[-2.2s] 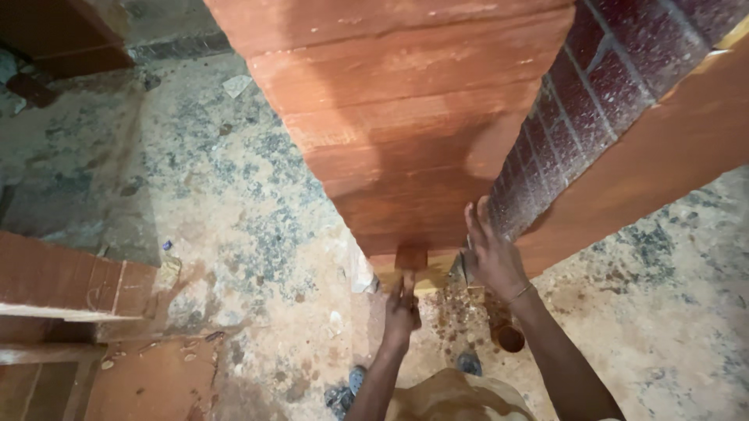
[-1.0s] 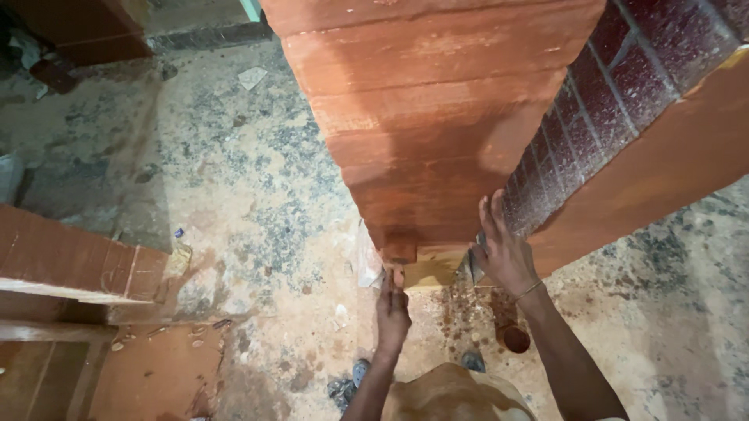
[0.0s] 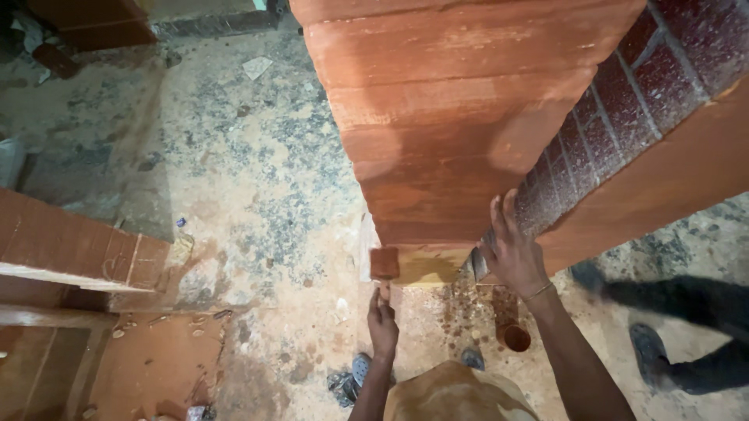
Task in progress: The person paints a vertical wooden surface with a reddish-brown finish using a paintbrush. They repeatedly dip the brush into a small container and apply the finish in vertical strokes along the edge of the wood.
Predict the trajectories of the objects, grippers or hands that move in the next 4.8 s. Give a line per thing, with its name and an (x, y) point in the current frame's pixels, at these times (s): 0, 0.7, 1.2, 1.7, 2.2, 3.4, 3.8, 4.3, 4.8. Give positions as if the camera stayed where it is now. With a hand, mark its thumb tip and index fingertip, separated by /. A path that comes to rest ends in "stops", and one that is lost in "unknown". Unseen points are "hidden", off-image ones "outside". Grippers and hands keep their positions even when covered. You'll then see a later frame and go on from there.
wide flat paintbrush: (384, 271) (473, 258) (369, 268) (458, 260) (383, 247) (451, 234) (403, 233) (408, 228) (414, 224)
left hand: (383, 297)/(378, 284) (473, 300)/(465, 277) (384, 289)/(377, 277) (453, 280)/(451, 265) (397, 283)/(381, 263) (454, 284)/(444, 257) (405, 277)/(396, 254) (421, 275)/(410, 251) (416, 273)/(412, 249)
right hand: (476, 241)/(500, 194) (474, 242)/(497, 198) (477, 247)/(498, 196) (481, 247)/(498, 197) (477, 241)/(495, 194) (498, 243)/(499, 197) (495, 244)/(498, 198) stops

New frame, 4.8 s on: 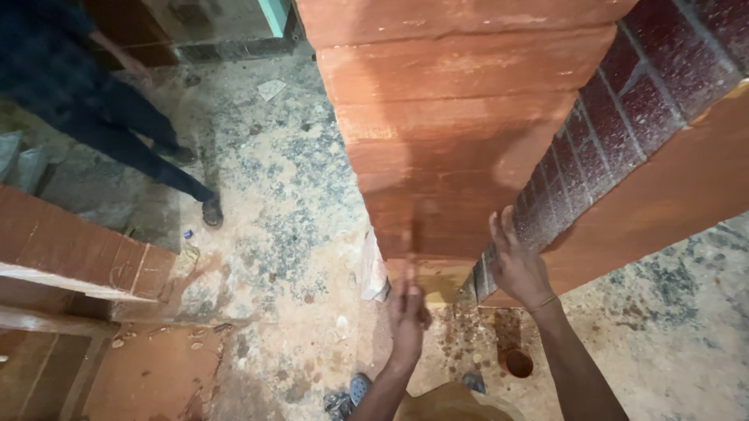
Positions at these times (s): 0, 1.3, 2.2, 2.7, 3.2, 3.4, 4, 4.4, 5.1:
wide flat paintbrush: (414, 237) (336, 240) (380, 192) (350, 255) (377, 163) (399, 224) (413, 176) (444, 238) (509, 177)
left hand: (415, 285)/(412, 263) (367, 283)/(345, 263) (382, 244)/(376, 211) (369, 302)/(356, 282) (383, 222)/(366, 187) (404, 277)/(391, 247) (410, 246)/(396, 211) (443, 279)/(438, 256) (476, 266)/(472, 223)

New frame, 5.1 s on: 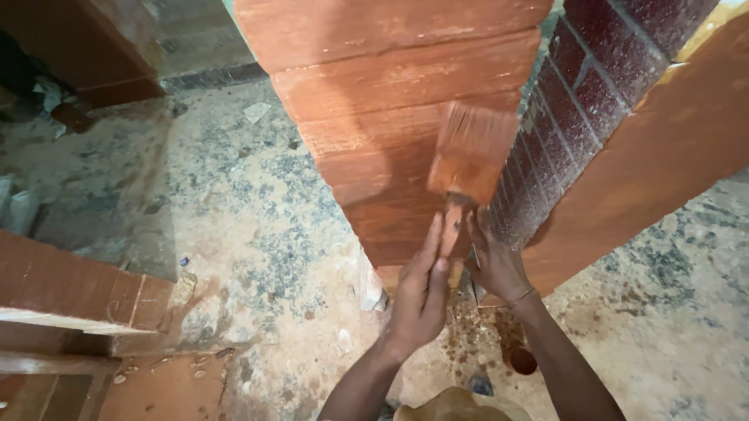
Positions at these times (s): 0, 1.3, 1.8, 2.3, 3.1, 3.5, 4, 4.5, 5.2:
wide flat paintbrush: (462, 177) (436, 205) (432, 274) (418, 238) (420, 274) (429, 226) (368, 222) (374, 231) (326, 236)
left hand: (441, 264)/(433, 223) (427, 283)/(417, 244) (423, 308)/(422, 292) (409, 291)/(405, 265) (411, 312)/(418, 306) (416, 286)/(414, 256) (360, 285)/(357, 263) (399, 289)/(386, 261) (344, 293)/(329, 269)

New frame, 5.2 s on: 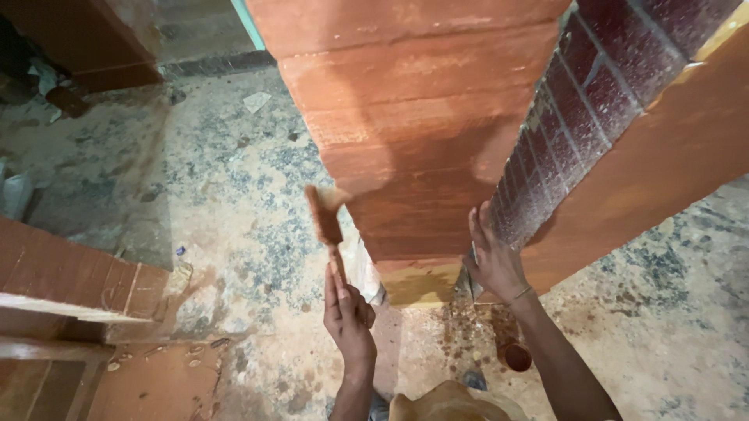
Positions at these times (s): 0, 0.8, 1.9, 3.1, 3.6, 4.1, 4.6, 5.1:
wide flat paintbrush: (328, 229) (394, 256) (369, 278) (344, 289) (452, 269) (341, 267) (456, 259) (324, 257)
left hand: (345, 287)/(330, 263) (395, 304)/(389, 283) (378, 319)/(372, 303) (357, 312)/(354, 301) (442, 306)/(439, 289) (368, 296)/(349, 280) (445, 302)/(440, 276) (352, 290)/(332, 273)

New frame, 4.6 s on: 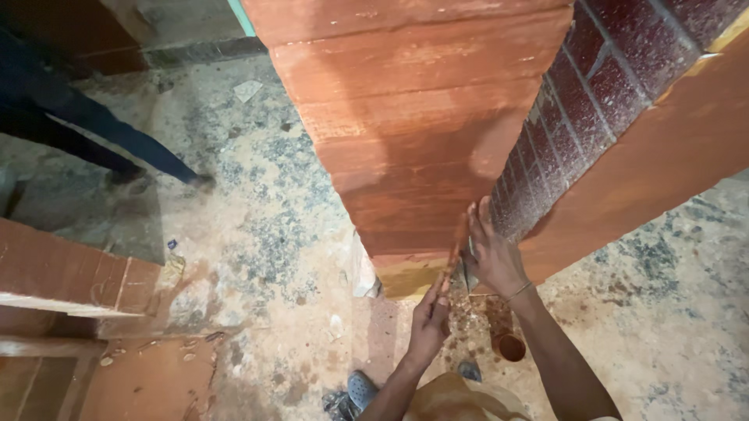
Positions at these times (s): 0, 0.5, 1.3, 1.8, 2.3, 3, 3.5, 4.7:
wide flat paintbrush: (454, 254) (319, 253) (441, 218) (463, 232) (366, 222) (455, 205) (462, 201) (413, 235)
left hand: (443, 297)/(438, 271) (348, 287)/(328, 269) (428, 282)/(424, 258) (422, 297)/(430, 277) (342, 216)/(320, 176) (356, 219)/(336, 179) (349, 216)/(334, 180) (338, 222)/(329, 184)
right hand: (468, 256)/(474, 204) (462, 253)/(473, 203) (457, 243)/(466, 213) (468, 267)/(462, 251) (380, 258)/(375, 244) (444, 245)/(445, 231) (464, 240)/(459, 230) (428, 277)/(426, 252)

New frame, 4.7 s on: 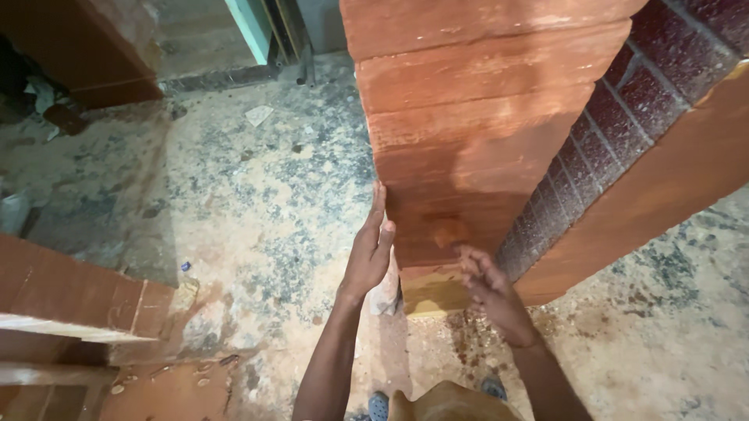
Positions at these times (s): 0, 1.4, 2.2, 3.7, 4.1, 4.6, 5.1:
wide flat paintbrush: (452, 239) (458, 228) (459, 252) (431, 253) (505, 206) (509, 235) (481, 246)
left hand: (390, 222)/(378, 187) (397, 276)/(382, 242) (405, 226)/(382, 188) (463, 326)/(462, 306) (423, 247)/(400, 209) (420, 250)/(398, 212) (418, 251)/(396, 212)
right hand: (470, 280)/(465, 255) (470, 290)/(468, 260) (463, 288)/(463, 264) (443, 294)/(438, 282) (510, 248)/(504, 236) (517, 271)/(514, 260) (484, 271)/(482, 260)

